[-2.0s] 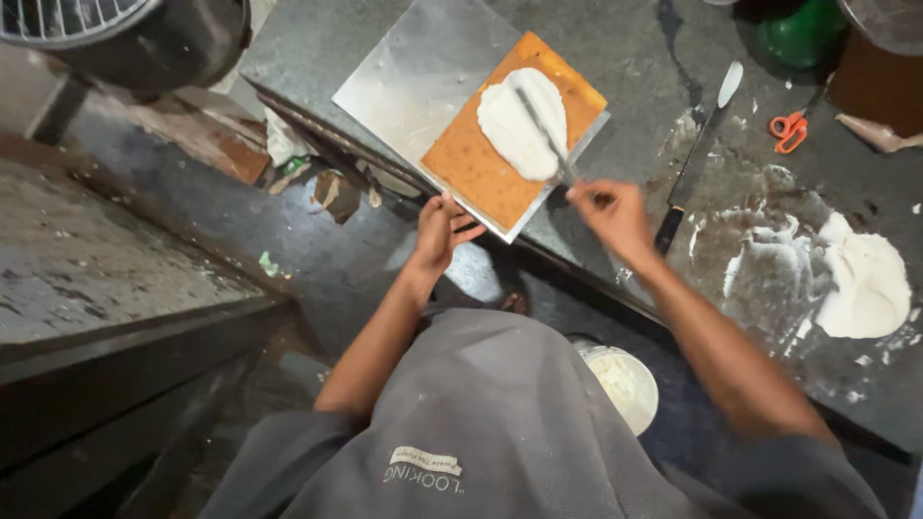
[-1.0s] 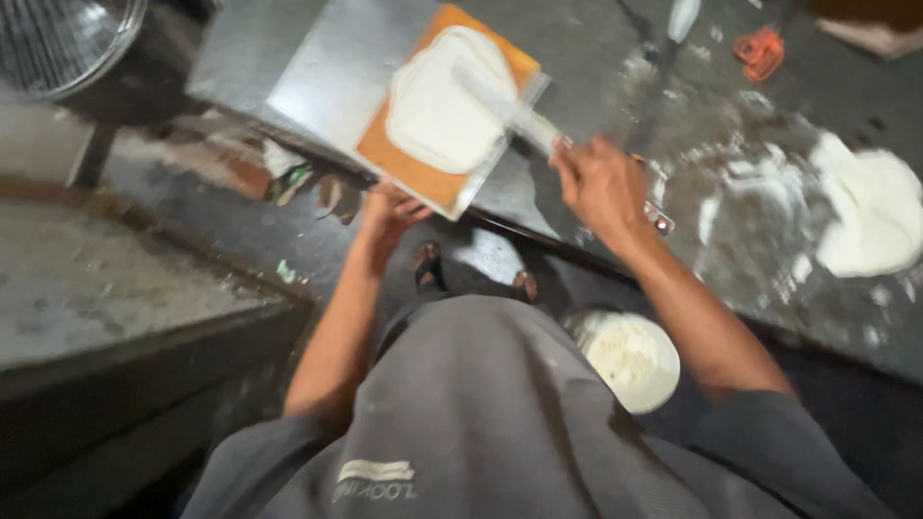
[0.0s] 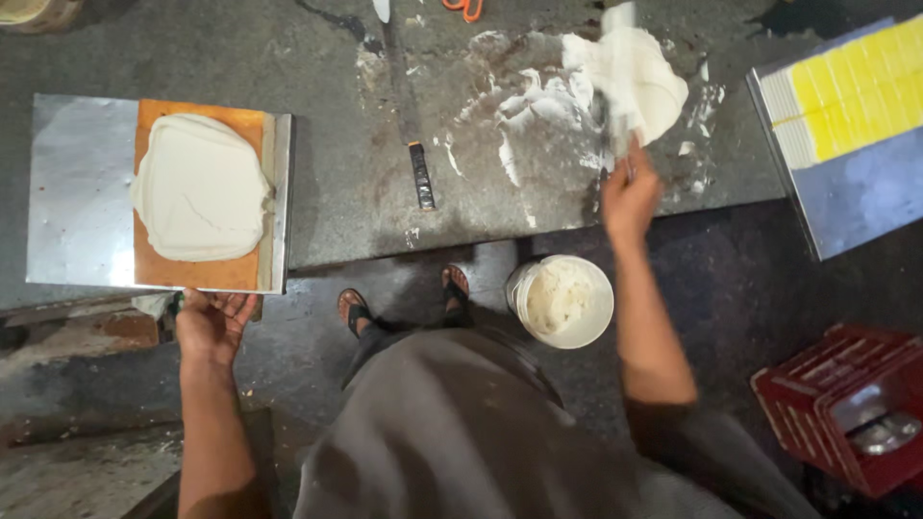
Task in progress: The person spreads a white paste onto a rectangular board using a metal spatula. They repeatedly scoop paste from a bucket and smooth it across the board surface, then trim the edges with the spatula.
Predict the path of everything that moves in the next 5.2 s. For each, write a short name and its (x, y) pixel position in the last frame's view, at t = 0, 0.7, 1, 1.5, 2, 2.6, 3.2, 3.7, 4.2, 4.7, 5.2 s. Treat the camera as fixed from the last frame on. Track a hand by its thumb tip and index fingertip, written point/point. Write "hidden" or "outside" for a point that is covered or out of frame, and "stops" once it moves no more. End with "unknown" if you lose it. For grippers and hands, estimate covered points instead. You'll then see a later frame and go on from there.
long metal spatula: (623, 115) (559, 174) (578, 185) (534, 181) (617, 160) (417, 220) (188, 231) (224, 253) (245, 227) (261, 223) (262, 241)
metal tray with rectangular cake: (162, 193) (153, 200) (160, 207) (155, 207) (156, 205) (142, 210) (171, 201) (168, 206) (169, 216) (159, 264) (201, 234)
left hand: (191, 286)/(217, 275) (196, 284)/(227, 265) (194, 287)/(225, 269) (185, 286)/(216, 268) (185, 290)/(218, 274) (168, 302)/(208, 280) (194, 288)/(220, 277) (193, 289)/(214, 280) (214, 303)/(194, 288) (300, 286)/(305, 281) (173, 371)/(194, 358)
right hand: (620, 167)/(631, 138) (568, 231)/(575, 204) (576, 230)/(577, 230) (540, 214)/(549, 204) (632, 211)/(637, 180) (431, 258)/(432, 230) (220, 244)/(225, 235) (260, 270)/(262, 257) (285, 250)/(277, 235) (305, 257)/(308, 240) (295, 271)/(296, 255)

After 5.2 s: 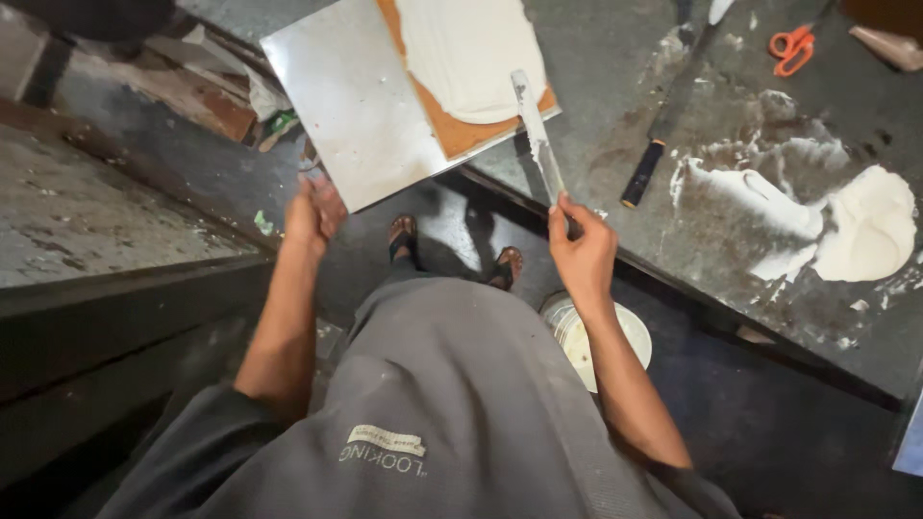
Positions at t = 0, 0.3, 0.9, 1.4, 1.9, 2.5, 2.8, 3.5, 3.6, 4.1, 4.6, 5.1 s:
long metal spatula: (547, 161) (567, 157) (563, 155) (908, 275) (838, 267) (570, 116) (533, 115) (546, 110) (538, 117) (501, 129) (506, 139) (565, 98)
metal tray with rectangular cake: (411, 79) (433, 76) (426, 77) (433, 65) (486, 86) (485, 88) (495, 97) (502, 92) (502, 92) (505, 97) (503, 86) (503, 97)
left hand: (308, 180)/(329, 182) (306, 87)/(338, 99) (307, 80)/(334, 80) (403, 168)/(403, 174) (396, 192)/(409, 191) (437, 183)/(430, 184) (431, 171)/(416, 149) (429, 149)/(402, 102) (431, 149)/(404, 101) (439, 153)/(412, 105) (461, 151)/(435, 104) (465, 156)/(443, 132)
right hand: (553, 209)/(560, 195) (571, 205)/(579, 193) (573, 210)/(580, 193) (864, 314)/(891, 302) (833, 291)/(834, 274) (587, 149)/(593, 139) (549, 164)/(550, 154) (553, 163)/(561, 152) (554, 163)/(562, 150) (518, 175)/(521, 168) (523, 184)/(528, 177) (572, 141)/(569, 147)

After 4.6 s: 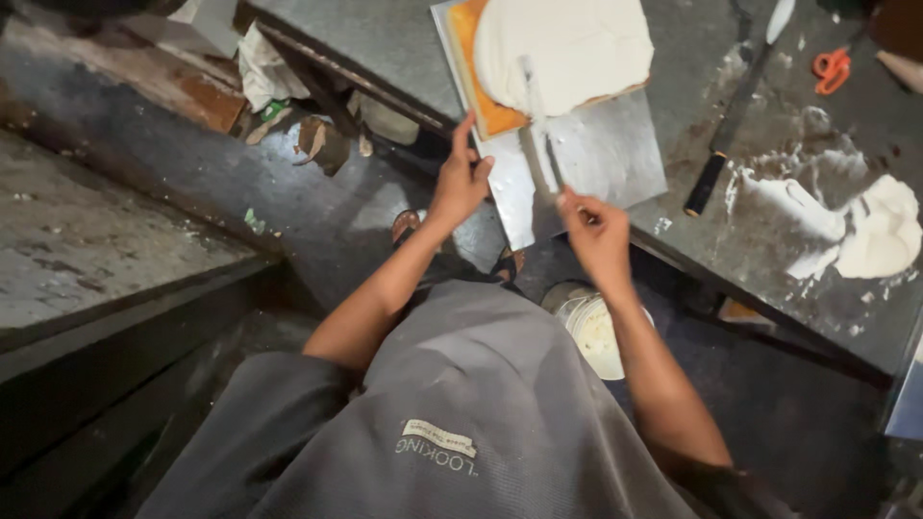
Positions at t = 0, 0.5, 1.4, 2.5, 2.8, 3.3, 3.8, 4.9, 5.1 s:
long metal spatula: (548, 156) (604, 117) (562, 135) (544, 151) (600, 127) (640, 134) (642, 123) (583, 127) (605, 99)
metal tray with rectangular cake: (551, 104) (551, 115) (479, 47) (508, 47) (506, 48) (484, 63) (498, 60) (509, 67) (506, 57)
left hand: (490, 163)/(466, 115) (494, 169)/(468, 143) (493, 192)/(492, 178) (434, 141)/(428, 104) (425, 145)/(420, 104) (487, 208)/(492, 192) (447, 155)/(456, 160) (466, 162)/(475, 170) (463, 158)/(471, 165)
right hand: (566, 201)/(567, 193) (611, 160)/(604, 165) (585, 187)/(588, 172) (557, 195)/(561, 190) (605, 174)/(613, 161) (638, 185)/(648, 173) (654, 169)/(660, 157) (600, 170)/(606, 154) (612, 147)/(618, 141)

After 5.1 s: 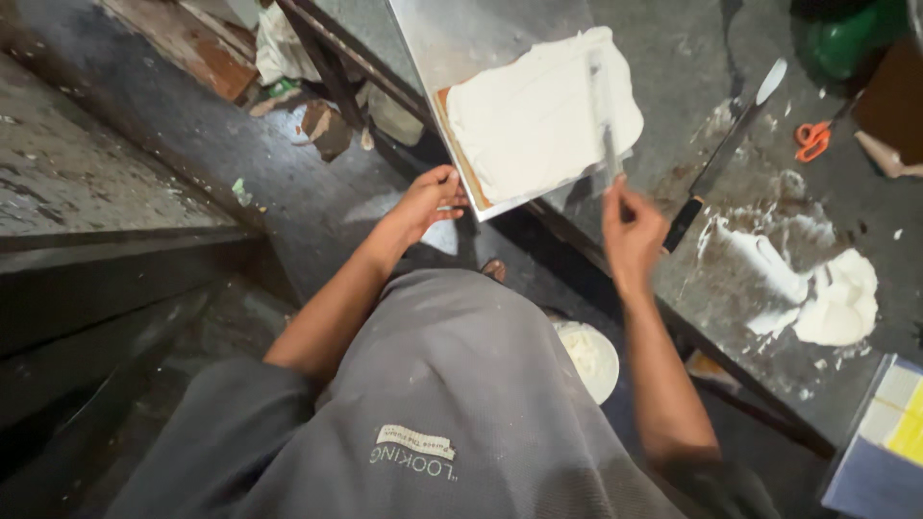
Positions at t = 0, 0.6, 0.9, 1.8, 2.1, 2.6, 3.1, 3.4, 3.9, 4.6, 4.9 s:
long metal spatula: (607, 141) (616, 95) (608, 118) (523, 168) (550, 175) (564, 153) (553, 155) (582, 141) (491, 152) (497, 168) (551, 148)
metal tray with rectangular cake: (516, 84) (498, 63) (504, 65) (529, 85) (528, 86) (524, 92) (509, 77) (512, 77) (521, 71) (522, 71) (494, 77)
left hand: (457, 174)/(464, 182) (437, 162)/(447, 163) (442, 160)/(453, 165) (479, 173)/(487, 182) (478, 172)/(487, 182) (464, 168)/(473, 180) (448, 165)/(454, 173) (450, 163)/(461, 172) (464, 161)/(476, 171) (460, 158)/(471, 168) (436, 166)/(445, 173)
right hand: (607, 190)/(613, 185) (622, 138)/(630, 126) (623, 154)/(624, 145) (540, 212)/(546, 199) (560, 225)/(569, 205) (575, 198)/(582, 181) (580, 192)/(579, 185) (594, 182)/(597, 169) (515, 199)/(519, 182) (515, 214)/(517, 196) (563, 192)/(569, 178)

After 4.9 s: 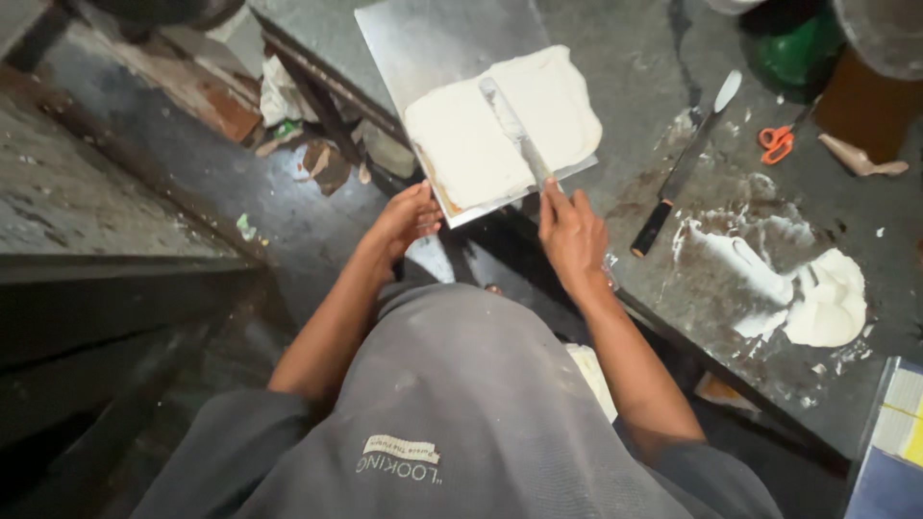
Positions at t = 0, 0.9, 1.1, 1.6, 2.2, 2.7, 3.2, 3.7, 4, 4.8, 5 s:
long metal spatula: (531, 156) (593, 137) (555, 156) (491, 209) (650, 181) (595, 199) (622, 191) (593, 195) (605, 194) (635, 216) (719, 235)
metal tray with rectangular cake: (479, 98) (487, 104) (498, 114) (534, 133) (530, 131) (499, 113) (496, 118) (503, 123) stops
left hand: (429, 184)/(440, 190) (433, 188)/(444, 194) (442, 185)/(454, 192) (464, 190)/(476, 201) (464, 191)/(476, 200) (446, 185)/(458, 193) (446, 200)/(454, 204) (481, 224)/(465, 178) (507, 235)/(494, 188) (295, 132)/(293, 146) (362, 173)/(330, 165)
right hand: (545, 197)/(550, 183) (605, 173)/(608, 161) (571, 199)/(575, 188) (508, 254)/(512, 235) (633, 222)/(650, 209) (588, 250)/(600, 238) (607, 233)/(620, 217) (576, 239)/(599, 221) (586, 241)/(608, 223) (612, 259)/(637, 245) (685, 293)/(726, 272)

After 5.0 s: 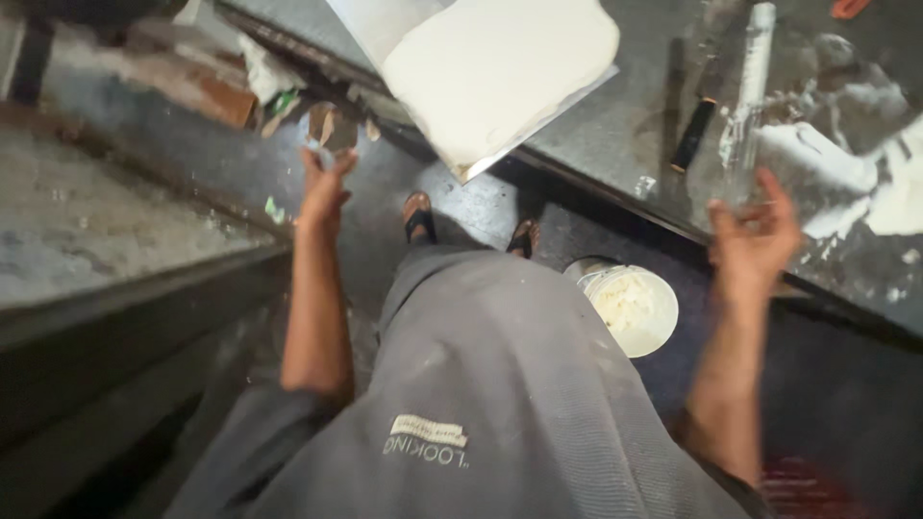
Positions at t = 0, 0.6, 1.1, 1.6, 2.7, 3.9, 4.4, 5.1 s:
long metal spatula: (744, 130) (777, 231) (701, 245) (704, 235) (777, 273) (792, 278) (734, 176) (580, 150)
metal tray with rectangular cake: (476, 55) (487, 26) (498, 1) outside outside (515, 9) (515, 48) (532, 30)
left hand: (343, 153)/(313, 152) (432, 149)/(438, 136) (445, 126)/(451, 120) (442, 121)/(446, 120) (438, 126)/(442, 124) (478, 121)/(470, 130) (492, 128)/(486, 123) (441, 173)/(441, 175)
right hand: (710, 207)/(758, 172) (727, 269)/(756, 255) (687, 272)/(684, 256) (678, 292)/(705, 270) (755, 315)/(770, 305) (764, 320)/(773, 312) (735, 213)/(736, 194) (620, 182)/(612, 170)

